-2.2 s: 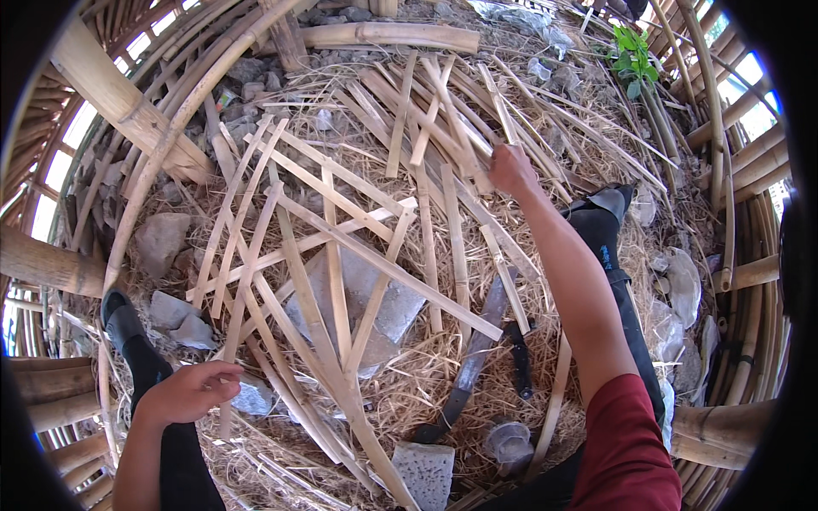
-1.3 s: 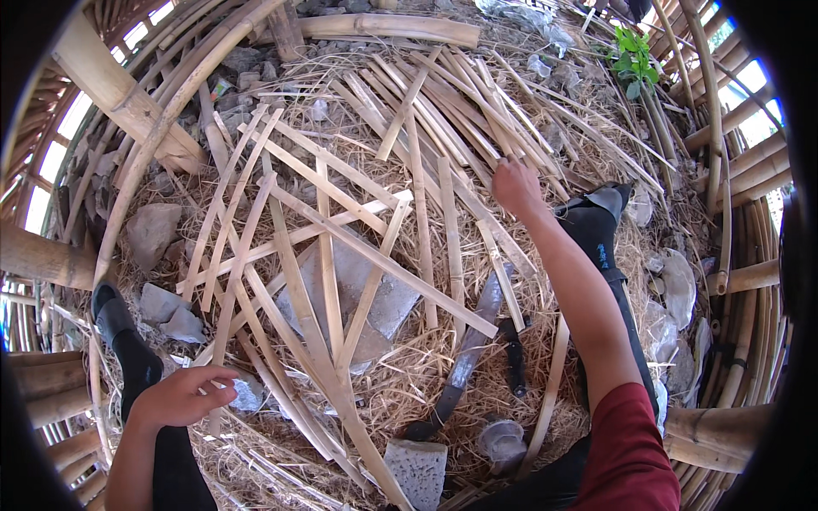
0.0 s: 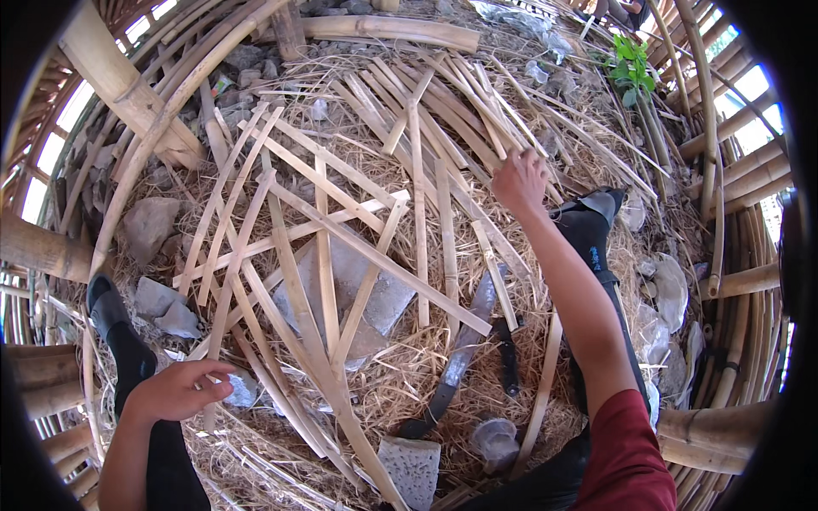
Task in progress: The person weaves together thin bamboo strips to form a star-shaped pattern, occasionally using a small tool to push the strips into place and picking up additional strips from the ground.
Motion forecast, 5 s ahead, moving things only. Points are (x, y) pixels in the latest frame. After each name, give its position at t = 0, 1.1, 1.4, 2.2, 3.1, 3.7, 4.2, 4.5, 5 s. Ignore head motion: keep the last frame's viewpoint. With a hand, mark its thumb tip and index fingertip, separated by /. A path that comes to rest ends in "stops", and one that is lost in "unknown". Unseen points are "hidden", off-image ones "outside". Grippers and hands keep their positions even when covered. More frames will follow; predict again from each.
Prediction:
flat bamboo strip: hidden hidden hidden hidden hidden (157, 501) (157, 501) (157, 501) (163, 471)
left hand: (231, 390)/(230, 372) (232, 388)/(234, 372) (227, 385)/(227, 369) (229, 392)/(231, 374) (100, 367)/(112, 353) outside (190, 494)/(189, 495) (178, 455)/(169, 452) (178, 478)/(172, 473)
right hand: (499, 161)/(516, 151) (485, 153)/(499, 148) (470, 179)/(483, 170) (436, 215)/(457, 208) (530, 311)/(541, 303) (569, 288)/(565, 276) (562, 304)/(572, 288) (576, 322)/(582, 302) (544, 333)/(550, 308)

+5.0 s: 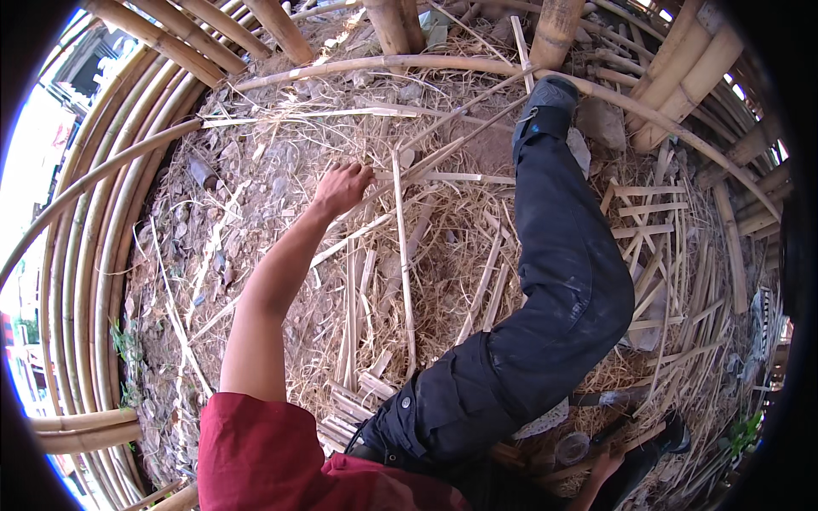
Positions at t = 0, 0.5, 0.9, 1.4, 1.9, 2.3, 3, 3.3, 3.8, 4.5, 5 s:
flat bamboo strip: (447, 178) (440, 175) (432, 135) (436, 143) (439, 148) (439, 148) (439, 148) (439, 148) (439, 148) hidden hidden
short bamboo strip: (349, 313) (349, 313) (349, 313) (349, 313) (349, 313) (349, 313) (351, 320) (338, 318) (320, 319) (288, 385) (353, 303)
long narrow bamboo strip: (404, 255) (404, 255) (431, 260) (461, 279) (396, 273) stops
left hand: (375, 180)/(371, 170) (367, 170)/(362, 170) (372, 128)/(372, 111) (551, 96)/(532, 70) (330, 145)/(319, 144) (354, 295)/(342, 288) (363, 296)/(361, 305) (342, 315)/(353, 321) (327, 323)/(333, 329) (328, 389)/(327, 384) (360, 307)/(350, 310)
right hand: (607, 443)/(619, 439) (599, 458)/(612, 455) (597, 448)/(614, 450) (618, 462)/(630, 456) (620, 451)/(628, 447) (611, 432)/(622, 424) (607, 440)/(619, 433) (610, 430)/(622, 424) (601, 435)/(613, 430) (619, 453)/(629, 447) (614, 437)/(625, 427)

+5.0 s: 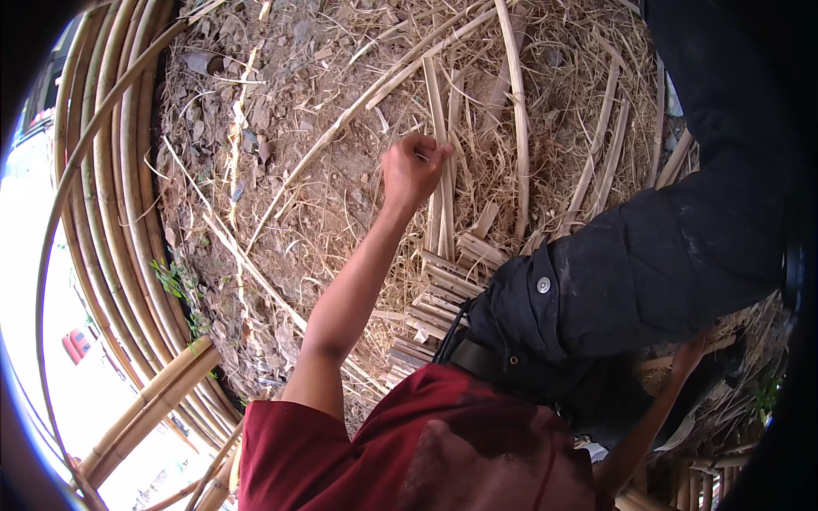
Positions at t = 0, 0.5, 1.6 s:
left hand: (448, 148)/(434, 153) (411, 141)/(396, 142) (369, 136)/(371, 137)
right hand: (694, 331)/(703, 323) (681, 309)/(692, 307) (706, 301)/(710, 307)

